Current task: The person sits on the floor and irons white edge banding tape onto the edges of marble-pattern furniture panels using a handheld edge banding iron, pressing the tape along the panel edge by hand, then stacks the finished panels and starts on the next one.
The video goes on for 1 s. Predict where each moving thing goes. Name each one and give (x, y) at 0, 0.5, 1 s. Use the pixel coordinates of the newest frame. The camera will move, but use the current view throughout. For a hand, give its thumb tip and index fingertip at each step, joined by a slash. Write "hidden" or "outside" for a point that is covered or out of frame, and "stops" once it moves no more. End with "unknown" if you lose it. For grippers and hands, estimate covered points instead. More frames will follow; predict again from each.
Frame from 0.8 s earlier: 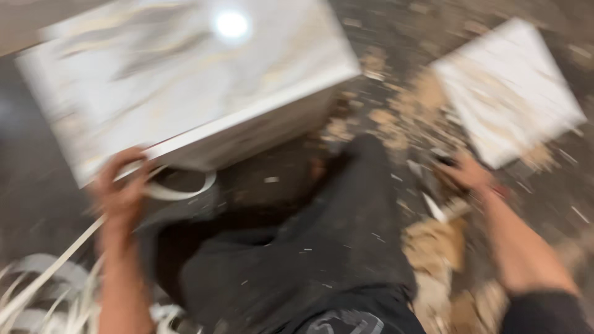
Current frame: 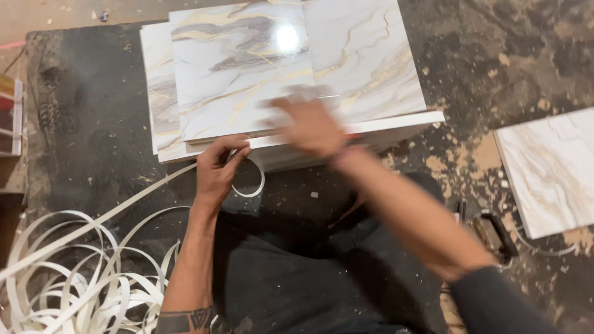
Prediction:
left hand: (247, 151)/(243, 145) (272, 141)/(262, 137) (356, 104)/(349, 89)
right hand: (274, 120)/(276, 102) (395, 107)/(387, 84) (400, 103)/(388, 86)

